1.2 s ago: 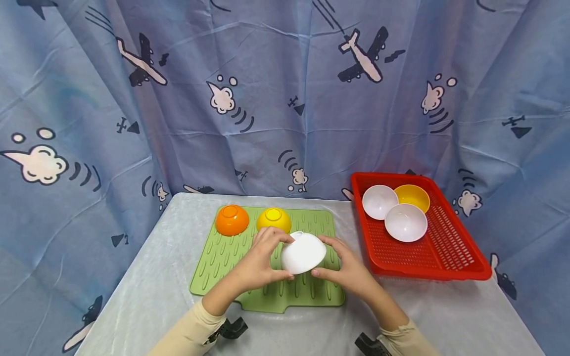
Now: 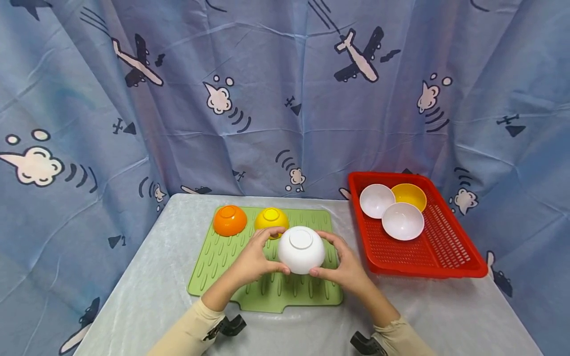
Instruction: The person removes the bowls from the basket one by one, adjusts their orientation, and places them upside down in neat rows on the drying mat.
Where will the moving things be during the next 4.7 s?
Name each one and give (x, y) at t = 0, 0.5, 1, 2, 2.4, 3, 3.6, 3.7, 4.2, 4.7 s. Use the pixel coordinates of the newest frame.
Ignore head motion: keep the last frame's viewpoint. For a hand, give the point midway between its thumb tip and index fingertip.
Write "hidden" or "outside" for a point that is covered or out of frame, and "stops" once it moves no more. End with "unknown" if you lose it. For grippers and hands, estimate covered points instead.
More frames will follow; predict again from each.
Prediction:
white bowl: (301, 250) (303, 238) (311, 216) (312, 223) stops
left hand: (297, 250) (302, 237) (312, 213) (311, 221) (314, 217) (323, 215) stops
right hand: (322, 251) (323, 242) (329, 222) (329, 227) (329, 226) (329, 226) (323, 226) (325, 226) (382, 218) (403, 212)

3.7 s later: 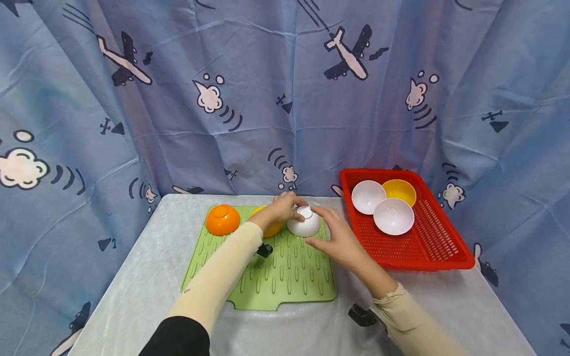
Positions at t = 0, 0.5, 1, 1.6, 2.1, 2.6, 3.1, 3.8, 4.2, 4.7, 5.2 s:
white bowl: (394, 217) (394, 217) (394, 217) (389, 216) (385, 217) (387, 200) (375, 200) (337, 226) (319, 239) (310, 244) (305, 250)
left hand: (316, 213) (316, 212) (315, 212) (316, 212) (316, 212) (315, 212) (316, 212) (313, 212) (307, 214) (288, 231) (297, 252)
right hand: (318, 223) (373, 214) (394, 207) (397, 213) (393, 217) (394, 201) (383, 200) (345, 227) (327, 239) (320, 243) (314, 250)

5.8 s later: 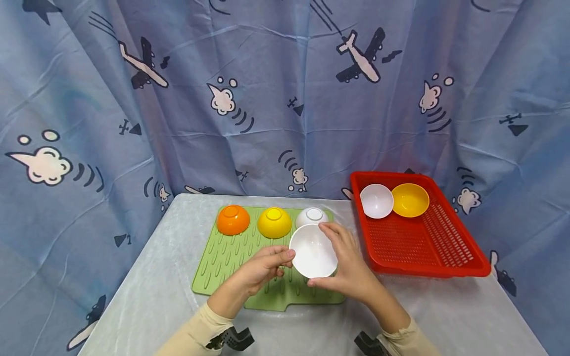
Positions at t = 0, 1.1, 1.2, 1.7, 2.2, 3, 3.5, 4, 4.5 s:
white bowl: (313, 251) (309, 244) (310, 244) (310, 244) (308, 244) (275, 241) (250, 244) (232, 249) (224, 252)
left hand: (307, 256) (306, 251) (306, 252) (307, 248) (305, 244) (272, 242) (247, 245) (231, 249) (223, 253)
right hand: (322, 252) (332, 241) (331, 241) (331, 243) (331, 243) (296, 243) (271, 246) (253, 250) (245, 252)

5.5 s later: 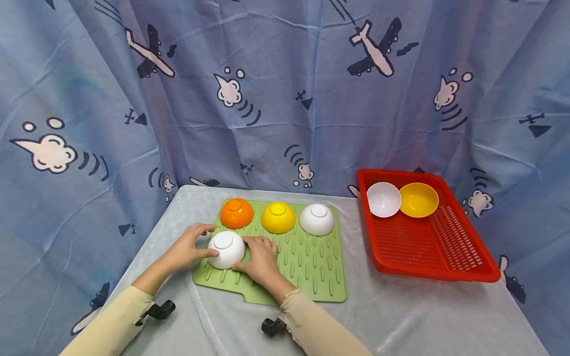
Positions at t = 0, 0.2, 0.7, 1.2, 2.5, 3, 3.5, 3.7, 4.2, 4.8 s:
right hand: (247, 250) (246, 250) (248, 251) (257, 240) (381, 194) (389, 193) (393, 195) (393, 196) (393, 198) (395, 193)

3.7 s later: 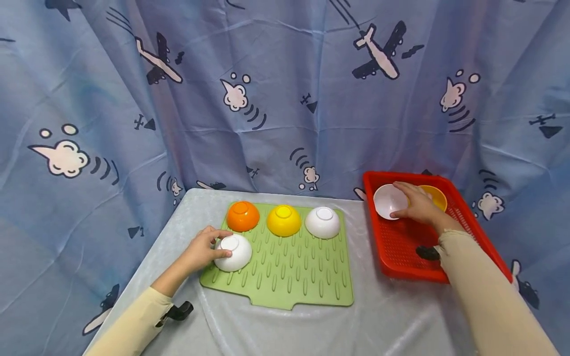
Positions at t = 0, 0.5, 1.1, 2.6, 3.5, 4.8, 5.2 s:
white bowl: (390, 202) (388, 199) (390, 195) (368, 202) (331, 239) (313, 253) (311, 253)
left hand: (242, 243) (242, 243) (242, 243) (243, 245) (244, 243) (306, 256) (305, 257)
right hand: (400, 199) (400, 201) (402, 195) (380, 204) (344, 242) (326, 256) (324, 257)

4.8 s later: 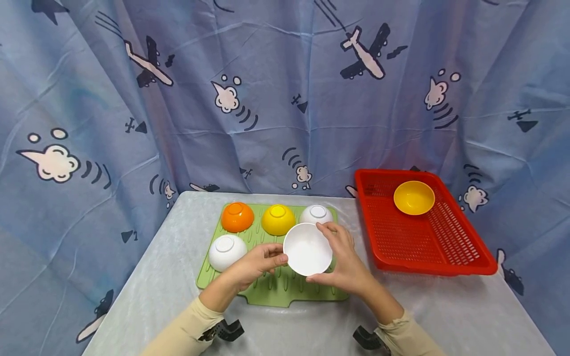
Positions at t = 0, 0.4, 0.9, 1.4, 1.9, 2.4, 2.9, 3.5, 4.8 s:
white bowl: (307, 249) (306, 250) (297, 246) (298, 248) (299, 248) (297, 249) (289, 250) (273, 246) (273, 253)
left hand: (301, 253) (299, 253) (293, 247) (295, 254) (296, 251) (292, 248) (287, 248) (271, 244) (277, 243)
right hand: (320, 251) (318, 253) (325, 241) (322, 246) (321, 247) (321, 249) (311, 252) (295, 249) (293, 254)

